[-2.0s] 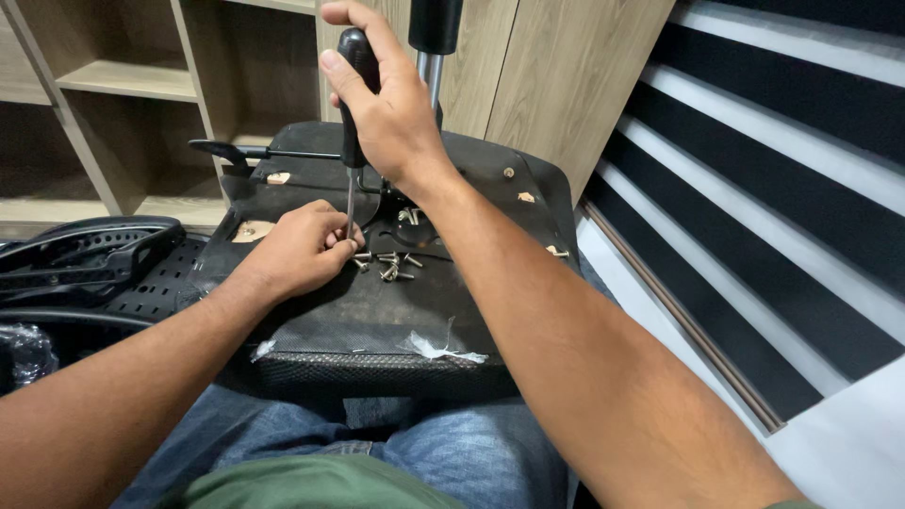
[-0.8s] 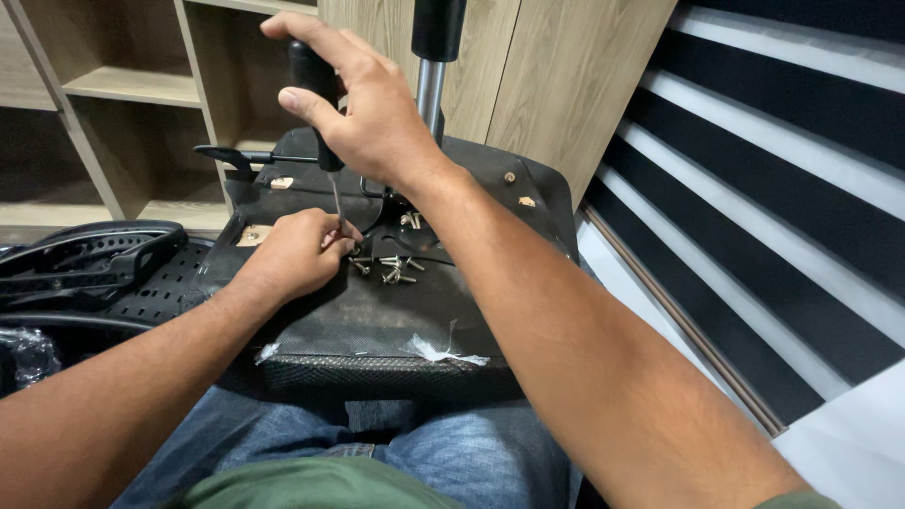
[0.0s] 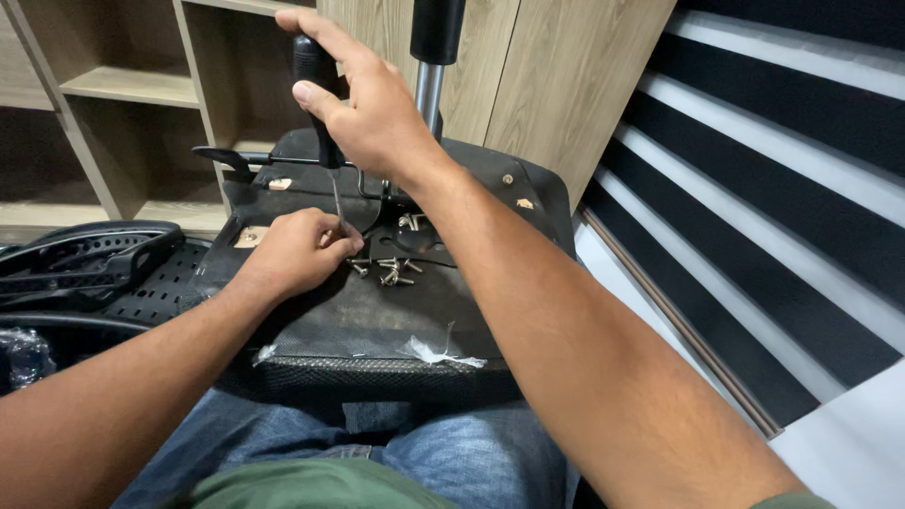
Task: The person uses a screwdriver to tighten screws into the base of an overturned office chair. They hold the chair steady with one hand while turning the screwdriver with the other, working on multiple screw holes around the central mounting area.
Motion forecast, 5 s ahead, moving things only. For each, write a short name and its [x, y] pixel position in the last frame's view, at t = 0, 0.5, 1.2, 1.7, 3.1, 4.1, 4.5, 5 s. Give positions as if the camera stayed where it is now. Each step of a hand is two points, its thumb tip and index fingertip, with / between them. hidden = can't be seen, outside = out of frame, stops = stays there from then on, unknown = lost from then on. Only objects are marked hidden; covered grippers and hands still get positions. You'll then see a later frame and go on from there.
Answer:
black-handled screwdriver: [327, 141] [330, 140] [363, 140] [355, 140] [367, 147] [347, 143] stops
left hand: [352, 247]/[351, 243] [364, 236]/[367, 214] [358, 237]/[353, 220] stops
right hand: [294, 90]/[278, 8] [305, 70]/[293, 20] [356, 75]/[371, 24] [342, 68]/[358, 10] [351, 108]/[372, 49] [322, 91]/[327, 40] [330, 81]/[323, 17] [331, 87]/[323, 19]

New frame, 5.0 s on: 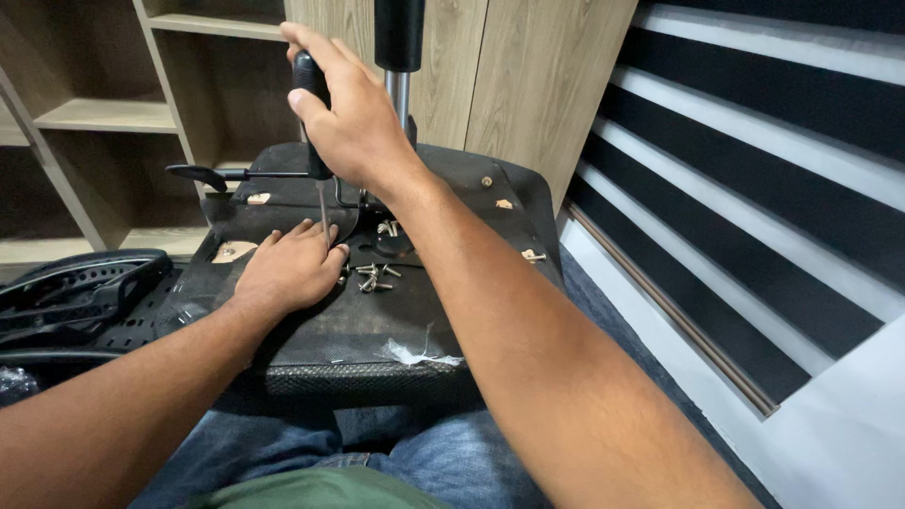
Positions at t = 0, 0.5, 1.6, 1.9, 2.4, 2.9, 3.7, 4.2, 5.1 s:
left hand: [340, 249]/[330, 229] [341, 249]/[331, 226] [340, 246]/[328, 227] [339, 247]/[329, 226] [333, 247]/[326, 225] [332, 247]/[327, 224] [344, 238]/[319, 210] [337, 240]/[326, 215] [336, 238]/[325, 213]
right hand: [298, 99]/[286, 34] [295, 92]/[287, 16] [290, 95]/[280, 26] [281, 92]/[286, 36] [287, 105]/[293, 40] [309, 99]/[325, 42] [292, 71]/[296, 17] [293, 64]/[290, 1] [291, 65]/[295, 19]

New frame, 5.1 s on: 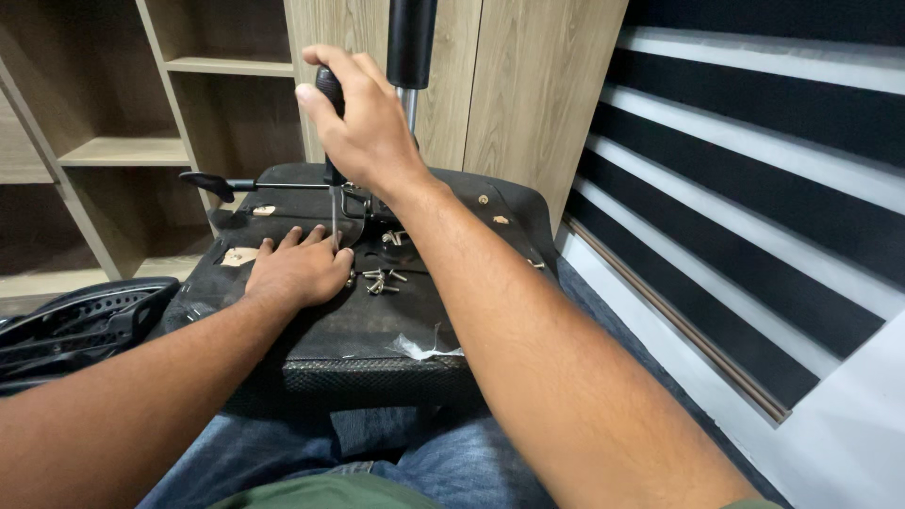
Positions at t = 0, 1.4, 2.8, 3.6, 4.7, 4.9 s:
right hand: [305, 94]/[308, 54] [316, 88]/[321, 37] [312, 100]/[332, 72] [325, 88]/[326, 40] [324, 89]/[337, 47] [318, 103]/[324, 46]

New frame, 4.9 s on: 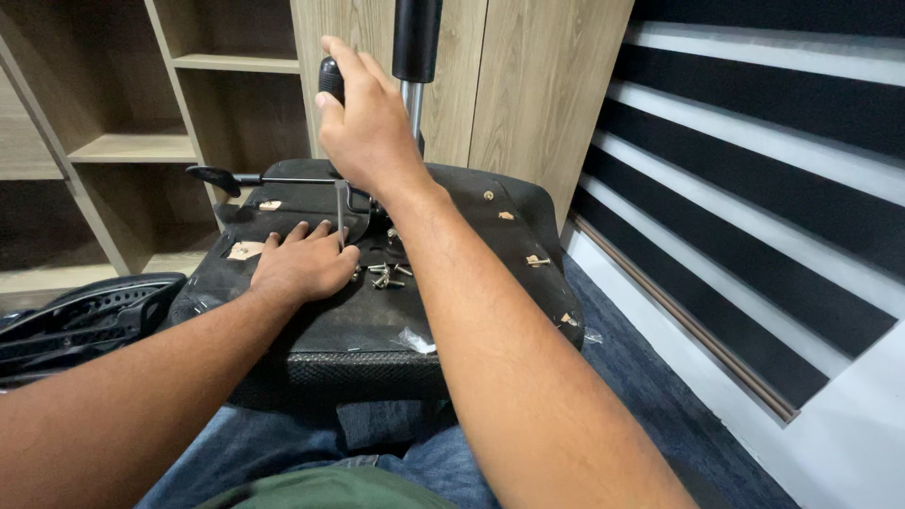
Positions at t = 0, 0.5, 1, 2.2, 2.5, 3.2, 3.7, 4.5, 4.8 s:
right hand: [322, 96]/[327, 38] [313, 103]/[313, 33] [320, 100]/[321, 33] [317, 85]/[308, 33] [319, 93]/[333, 51] [327, 83]/[320, 34] [314, 87]/[321, 43] [330, 102]/[329, 32] [319, 112]/[333, 68]

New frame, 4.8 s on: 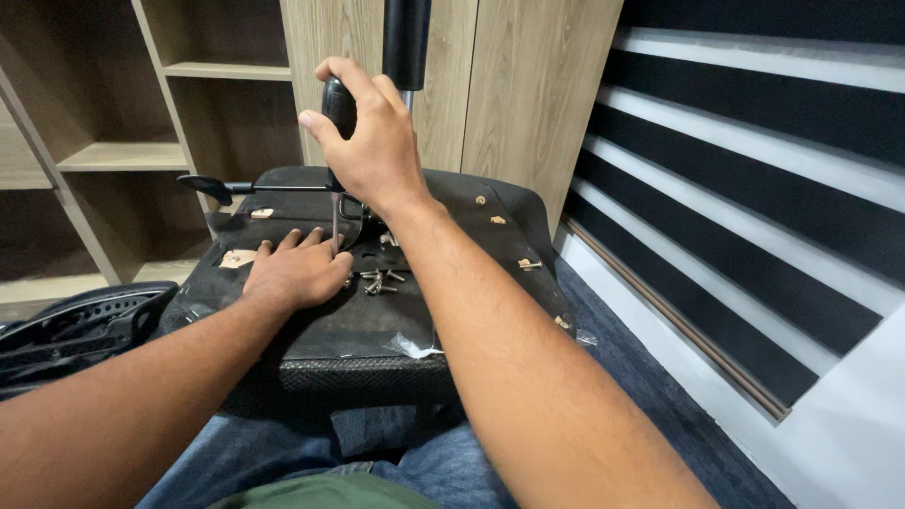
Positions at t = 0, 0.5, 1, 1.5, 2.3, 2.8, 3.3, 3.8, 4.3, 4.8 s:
right hand: [311, 123]/[325, 80] [322, 107]/[323, 64] [336, 103]/[332, 52] [334, 99]/[331, 54] [324, 101]/[323, 60] [315, 98]/[319, 50] [328, 97]/[330, 47] [323, 103]/[328, 75] [319, 111]/[332, 76] [327, 102]/[330, 59]

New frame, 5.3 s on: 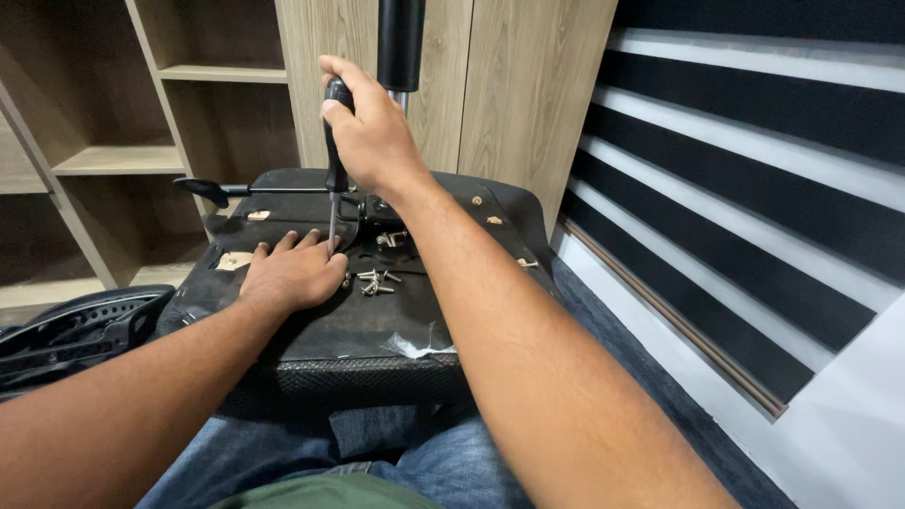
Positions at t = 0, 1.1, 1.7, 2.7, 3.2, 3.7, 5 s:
right hand: [327, 104]/[325, 58] [320, 101]/[321, 54] [328, 98]/[329, 51] [321, 110]/[334, 78] [319, 111]/[324, 80] [318, 105]/[313, 56] [315, 108]/[320, 75]

